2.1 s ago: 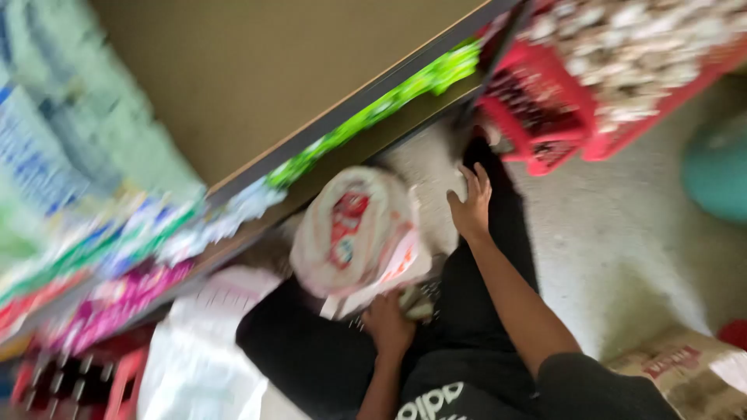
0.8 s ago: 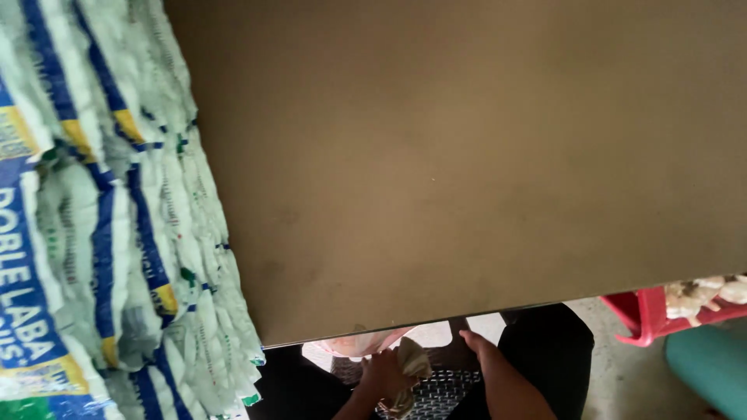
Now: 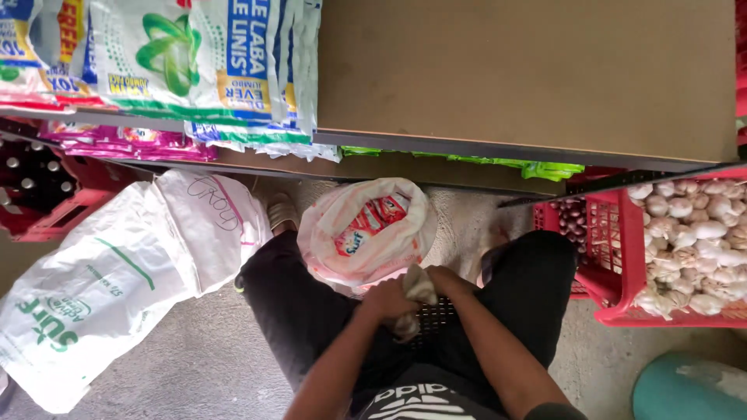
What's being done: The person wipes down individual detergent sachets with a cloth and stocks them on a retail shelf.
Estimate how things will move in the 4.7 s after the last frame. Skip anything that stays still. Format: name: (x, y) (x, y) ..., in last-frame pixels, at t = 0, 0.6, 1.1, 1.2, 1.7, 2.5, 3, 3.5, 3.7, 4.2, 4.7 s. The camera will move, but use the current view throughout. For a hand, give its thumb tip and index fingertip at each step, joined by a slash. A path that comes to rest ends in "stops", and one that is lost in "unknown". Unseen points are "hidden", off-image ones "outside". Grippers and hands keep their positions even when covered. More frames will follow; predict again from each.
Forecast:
beige cleaning cloth: (414, 296) (403, 329) (393, 282) (385, 285) (399, 311) (279, 287) (283, 294) (322, 272) (315, 273) (250, 314) (252, 316)
strip of red Surf sachets: (366, 228) (366, 228) (366, 228) (366, 228) (366, 228) (366, 228) (366, 228) (366, 228) (366, 228) (359, 262) (362, 263)
rolled-down white sack with red print: (366, 236) (366, 236) (366, 236) (366, 236) (366, 236) (359, 265) (359, 265) (351, 266) (348, 269) (331, 284) (331, 284)
dark woven plastic chair: (432, 315) (434, 337) (426, 327) (409, 340) stops
left hand: (419, 309)/(403, 276) (411, 331)/(410, 324) (394, 302)/(385, 282) (391, 300)/(384, 281) (410, 316)/(409, 298) (288, 293)/(277, 287) (290, 299)/(272, 294) (322, 273)/(316, 266) (311, 279)/(302, 270) (245, 321)/(235, 316) (250, 320)/(238, 320)
right hand: (422, 285)/(422, 281) (423, 310)/(436, 312) (425, 280)/(435, 282) (430, 277)/(439, 282) (404, 339)/(409, 297) (395, 276)/(385, 256) (401, 274)/(382, 260) (402, 285)/(391, 276) (404, 300)/(389, 290) (347, 291)/(348, 272) (333, 282)/(315, 274)

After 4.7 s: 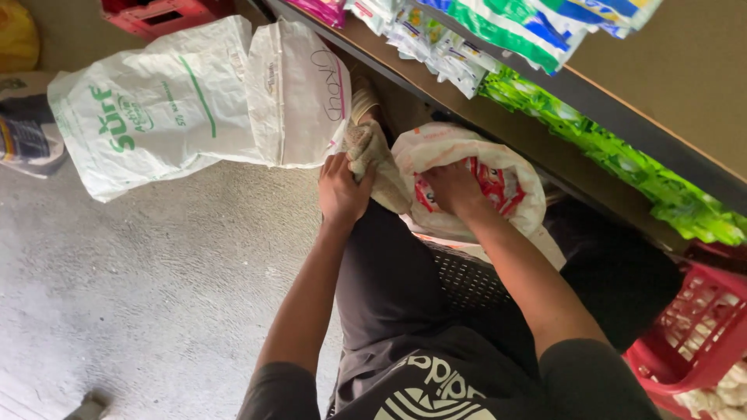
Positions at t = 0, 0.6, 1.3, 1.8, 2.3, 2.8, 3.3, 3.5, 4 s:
beige cleaning cloth: (377, 163) (373, 160) (366, 152) (366, 148) (533, 314) (492, 219) (520, 182) (531, 169) (551, 267)
strip of red Surf sachets: (434, 191) (438, 186) (488, 195) (652, 143) (654, 215) (655, 276) (490, 205) (487, 196) (471, 196)
left hand: (372, 166)/(361, 158) (369, 165)/(355, 159) (369, 161)/(354, 159) (367, 160)/(354, 148) (520, 275)/(570, 285) (467, 193)/(514, 182) (522, 160)/(530, 137) (525, 160)/(532, 128) (545, 275)/(546, 260)
right hand: (438, 187)/(422, 168) (440, 198)/(432, 185) (510, 207)/(507, 185) outside unknown

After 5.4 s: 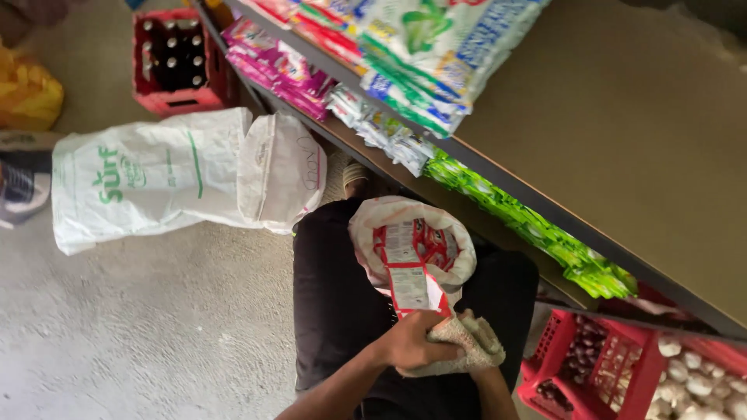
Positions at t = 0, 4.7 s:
beige cleaning cloth: (465, 345) (466, 274)
left hand: (455, 357)/(457, 338) (469, 284)/(461, 256)

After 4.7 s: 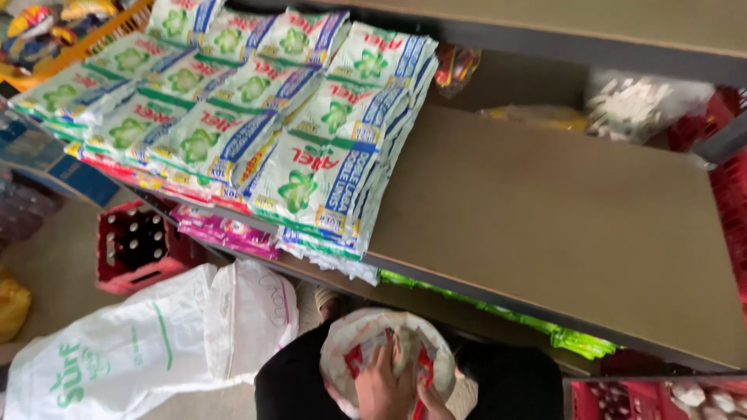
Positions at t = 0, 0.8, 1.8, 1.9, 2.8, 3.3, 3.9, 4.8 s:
beige cleaning cloth: (404, 354) (399, 358) (400, 382) (387, 381) (396, 416) (364, 394) outside (364, 382)
strip of red Surf sachets: hidden (419, 383) outside outside (382, 380) (403, 408) (386, 386) (391, 411)
left hand: (409, 363)/(396, 337) (392, 377)/(385, 360) (384, 390)/(385, 368) (377, 387)/(384, 368) outside/(390, 402) (371, 397)/(363, 370) outside/(372, 404) (373, 416)/(376, 389)

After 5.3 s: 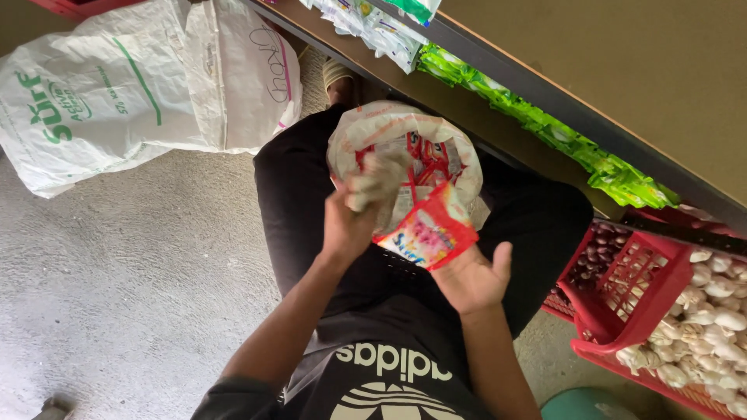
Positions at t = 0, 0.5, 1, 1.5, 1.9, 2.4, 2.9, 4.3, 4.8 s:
beige cleaning cloth: (379, 182) (427, 227) (456, 221) (435, 202) (390, 213) (388, 213) (406, 220) (432, 224) (455, 211)
strip of red Surf sachets: (430, 229) (467, 204) (457, 202) (467, 215) (465, 220) (447, 228) (457, 223) (478, 216) (413, 244)
left hand: (391, 213)/(394, 187) (423, 247)/(428, 223) (443, 240)/(445, 206) (434, 219)/(435, 187) (399, 222)/(397, 205) (395, 217)/(388, 205) (413, 229)/(404, 212) (416, 249)/(423, 220) (445, 230)/(450, 197)
right hand: (508, 239)/(442, 207) (537, 237)/(470, 197) (525, 246)/(478, 206) (526, 244)/(475, 197) (543, 240)/(495, 197) (518, 243)/(464, 205) (526, 239)/(473, 203) (547, 252)/(490, 200) (496, 249)/(439, 222)

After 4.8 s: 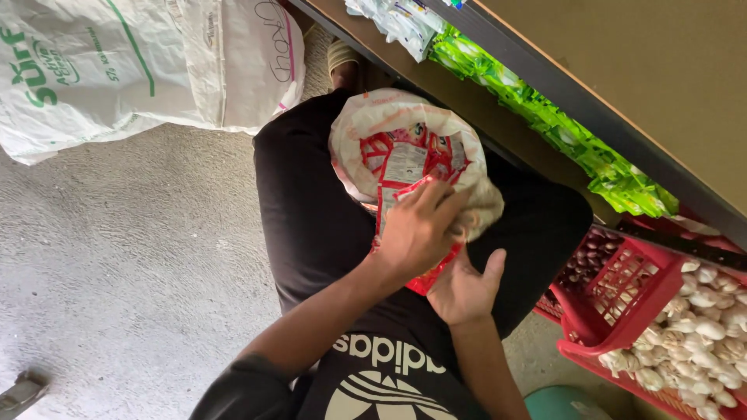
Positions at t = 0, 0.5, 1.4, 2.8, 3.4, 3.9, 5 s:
beige cleaning cloth: (474, 210) (386, 228) (415, 259) (463, 229) (437, 253) (427, 187) (406, 238)
strip of red Surf sachets: (423, 239) (466, 209) (463, 201) (455, 191) (466, 210) (445, 225) (451, 219)
left hand: (461, 229)/(470, 195) (389, 236)/(392, 214) (401, 279)/(413, 251) (456, 264)/(477, 241) (434, 281)/(450, 256) (418, 207)/(424, 183) (404, 254)/(414, 214)
right hand: (509, 251)/(450, 218) (548, 241)/(498, 193) (546, 214)/(490, 176) (553, 267)/(471, 215) (562, 247)/(493, 202) (539, 245)/(467, 201) (521, 236)/(457, 198)

